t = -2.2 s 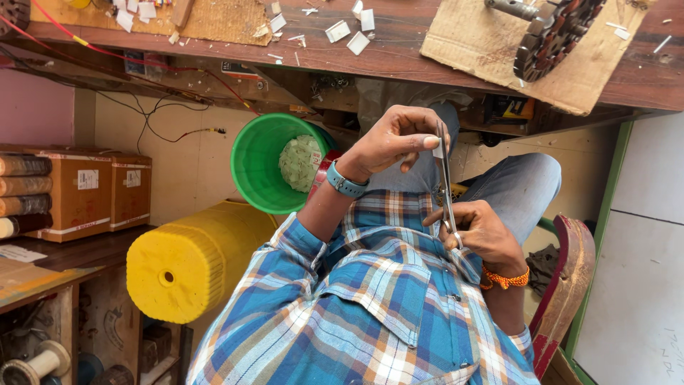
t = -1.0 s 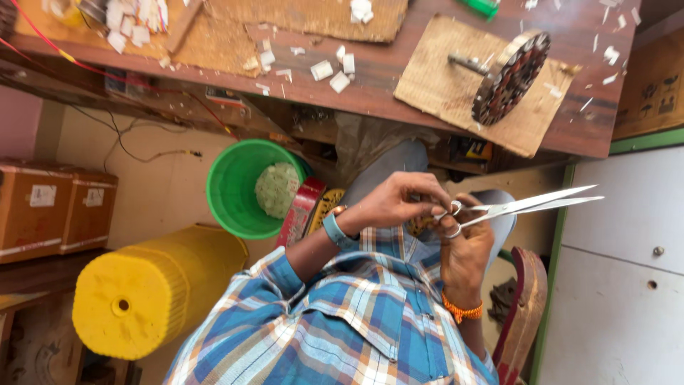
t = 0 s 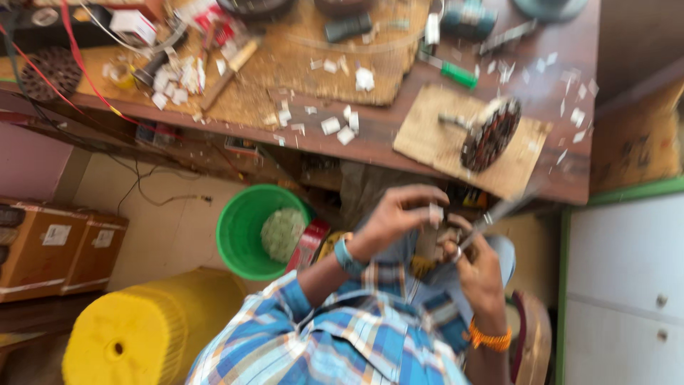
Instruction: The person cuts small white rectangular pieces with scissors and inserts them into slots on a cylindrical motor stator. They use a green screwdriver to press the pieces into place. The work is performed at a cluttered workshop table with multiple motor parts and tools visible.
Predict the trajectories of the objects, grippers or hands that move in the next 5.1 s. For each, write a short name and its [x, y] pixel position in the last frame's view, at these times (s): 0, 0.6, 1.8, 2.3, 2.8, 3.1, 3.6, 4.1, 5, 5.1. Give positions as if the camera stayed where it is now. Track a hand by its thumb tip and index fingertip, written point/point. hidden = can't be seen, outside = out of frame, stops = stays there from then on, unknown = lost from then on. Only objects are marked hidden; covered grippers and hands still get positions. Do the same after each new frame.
silver scissors: [484, 222] [421, 256] [423, 269] [552, 230] [566, 158] [568, 152] stops
small white rectangular piece: [436, 214] [419, 216] [412, 231] [411, 219] [416, 231] [450, 239] [448, 247] [451, 232] [452, 238] [457, 243]
left hand: [435, 217]/[440, 204] [418, 214]/[429, 206] [408, 222]/[416, 221] [408, 211]/[413, 208] [413, 232]/[418, 225] [445, 238]/[451, 220] [443, 247]/[443, 245] [446, 233]/[444, 231] [450, 236]/[441, 238] [454, 237]/[447, 238]
right hand: [444, 245]/[449, 221] [416, 316]/[396, 285] [415, 326]/[409, 309] [516, 267]/[518, 249] [564, 184]/[567, 166] [449, 242]/[452, 229] [450, 251]/[453, 248] [455, 233]/[461, 230] [449, 243]/[457, 238] [455, 239]/[463, 237]

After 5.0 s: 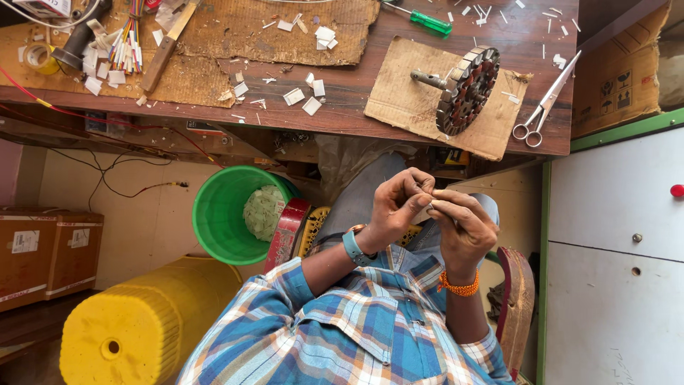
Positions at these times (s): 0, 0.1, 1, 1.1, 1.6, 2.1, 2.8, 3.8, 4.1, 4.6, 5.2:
small white rectangular piece: [431, 201] [436, 205] [454, 93] [453, 93] [461, 85] [470, 77] hidden hidden hidden hidden hidden
round slotted motor stator with shaft: [468, 90] [468, 90] [462, 91] [462, 88] [459, 84] [474, 81] [472, 77] [484, 63] [485, 68] [484, 71] [472, 85]
green-handled screwdriver: [424, 19] [424, 19] [424, 19] [424, 19] [424, 19] [424, 19] [424, 19] [532, 67] [572, 84] [547, 69] [486, 30]
left hand: [428, 199]/[419, 202] [433, 199]/[425, 201] [440, 115]/[442, 75] [445, 109]/[447, 68] [452, 104]/[448, 59] [458, 101]/[452, 62] [451, 102]/[445, 63] [463, 92]/[453, 67] [466, 99]/[457, 71] stops
right hand: [428, 207]/[436, 200] [434, 202]/[442, 199] [461, 95]/[462, 94] [462, 92]/[464, 90] [445, 91]/[457, 79] [473, 79]/[481, 74] outside unknown

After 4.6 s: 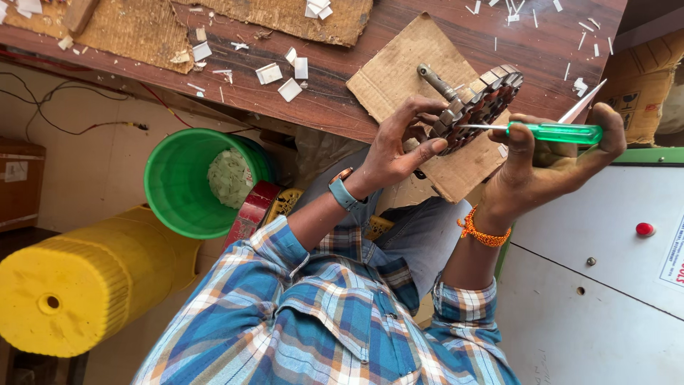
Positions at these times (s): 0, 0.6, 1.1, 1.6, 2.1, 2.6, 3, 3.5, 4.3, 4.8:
round slotted motor stator with shaft: [477, 109] [459, 123] [454, 136] [473, 115] [474, 128] stops
green-handled screwdriver: [545, 132] [480, 83] [438, 100] [572, 177] [500, 184] [496, 179] [496, 181] [495, 181] [499, 182] [500, 184]
left hand: [445, 144]/[444, 106] [446, 148]/[445, 110] [444, 151]/[443, 112] [442, 145]/[442, 109] [441, 152]/[441, 118] [436, 151]/[435, 119] [434, 151]/[432, 122] [434, 151]/[430, 127] [433, 158]/[436, 125] [432, 151]/[432, 132]
right hand: [518, 126]/[602, 113] [450, 103]/[484, 44] [436, 120]/[436, 60] [580, 187]/[603, 154] [509, 186]/[523, 178] [498, 181]/[516, 173] [497, 183]/[517, 175] [495, 183]/[518, 175] [502, 183]/[512, 173] [502, 184]/[517, 177]

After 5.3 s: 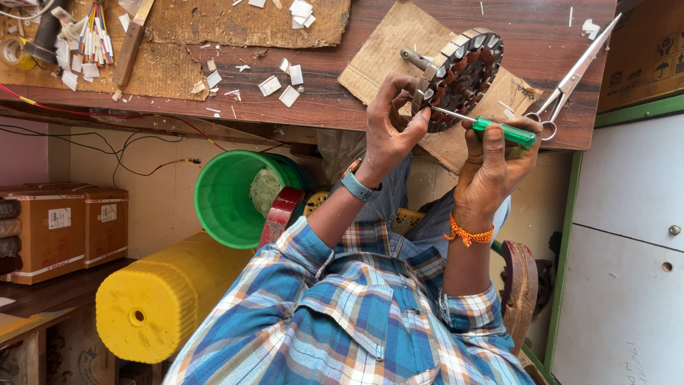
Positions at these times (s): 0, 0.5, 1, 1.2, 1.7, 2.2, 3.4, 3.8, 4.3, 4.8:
silver scissors: [568, 87] [568, 87] [568, 87] [568, 87] [568, 87] [568, 87] [568, 87] [568, 87] [561, 72] [563, 69]
round slotted motor stator with shaft: [461, 80] [463, 78] [464, 72] [464, 70] [463, 71] [464, 71] [460, 72] [456, 71] [456, 64] [431, 101]
green-handled screwdriver: [494, 128] [496, 138] [505, 144] [475, 163] [454, 165] [455, 163] [521, 124] [592, 76] [444, 36] [444, 36]
left hand: [426, 111]/[419, 89] [428, 109]/[423, 84] [427, 107]/[423, 79] [428, 106]/[423, 77] [429, 105]/[425, 80] [428, 105]/[425, 83] [432, 100]/[427, 84] [435, 97]/[424, 92] [443, 100]/[420, 78] [297, 1]/outside
right hand: [496, 129]/[516, 119] [489, 137]/[515, 133] [496, 141]/[521, 146] [466, 157]/[493, 169] [443, 162]/[468, 174] [445, 157]/[470, 171] [535, 129]/[545, 121] [590, 68]/[605, 67] [554, 82]/[562, 64] [532, 98]/[532, 87]

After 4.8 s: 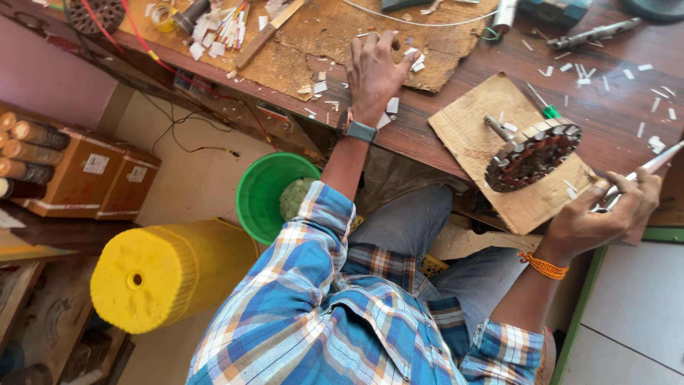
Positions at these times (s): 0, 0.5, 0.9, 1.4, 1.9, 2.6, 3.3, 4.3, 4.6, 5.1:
silver scissors: [636, 176] [626, 188] [628, 193] [628, 193] [607, 200] [437, 292] [424, 291] [412, 297] [493, 303] [489, 289]
small white rectangular piece: hidden [398, 50] [442, 210] [446, 234] [437, 255] [437, 257] [433, 248] [414, 254] [417, 259] [430, 271]
left hand: [417, 53]/[395, 43] [415, 42]/[406, 37] [436, 198]/[441, 190] [446, 242]/[450, 231] [432, 254]/[440, 252] [435, 255]/[433, 244] [432, 248]/[439, 245] [410, 245]/[415, 245] [416, 264]/[435, 256] [429, 267]/[434, 263]
right hand: [602, 193]/[605, 183] [606, 200]/[607, 193] [465, 220]/[462, 204] [451, 237]/[455, 237] [563, 227]/[577, 227] [407, 333]/[401, 292] [403, 336]/[392, 294] [398, 337]/[394, 319] [451, 310]/[454, 276] [437, 284]/[450, 267]

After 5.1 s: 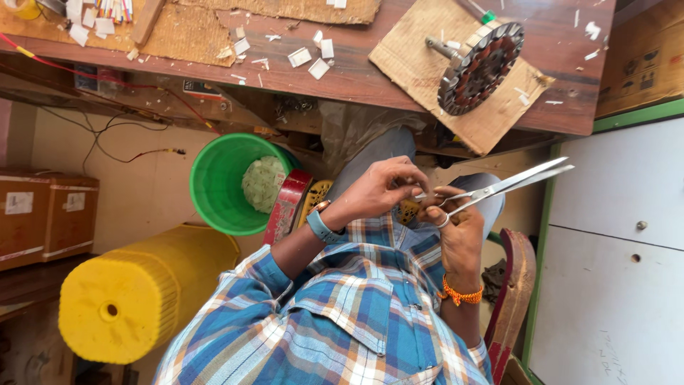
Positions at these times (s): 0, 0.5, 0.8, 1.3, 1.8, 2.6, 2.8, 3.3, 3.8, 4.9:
silver scissors: [486, 192] [521, 166] [483, 179] [479, 205] [408, 211] [405, 210] [404, 210] [402, 210] [403, 212] [515, 199]
small white rectangular piece: [421, 197] [431, 191] [425, 200] [418, 187] [410, 171] [405, 174] [403, 173] [399, 173] [400, 173] [394, 171]
left hand: [419, 192]/[424, 186] [427, 187]/[432, 182] [426, 197]/[434, 193] [429, 201]/[436, 191] [412, 176]/[416, 123] [402, 171]/[413, 166] [401, 170]/[410, 167] [395, 170]/[405, 166] [398, 171]/[407, 168] [391, 167]/[395, 160]
right hand: [430, 207]/[438, 188] [480, 203]/[491, 174] [437, 204]/[450, 186] [428, 198]/[450, 192] [401, 268]/[380, 228] [404, 261]/[383, 234] [402, 260]/[383, 235] [395, 259]/[383, 237] [407, 258]/[383, 232] [488, 231]/[487, 212]

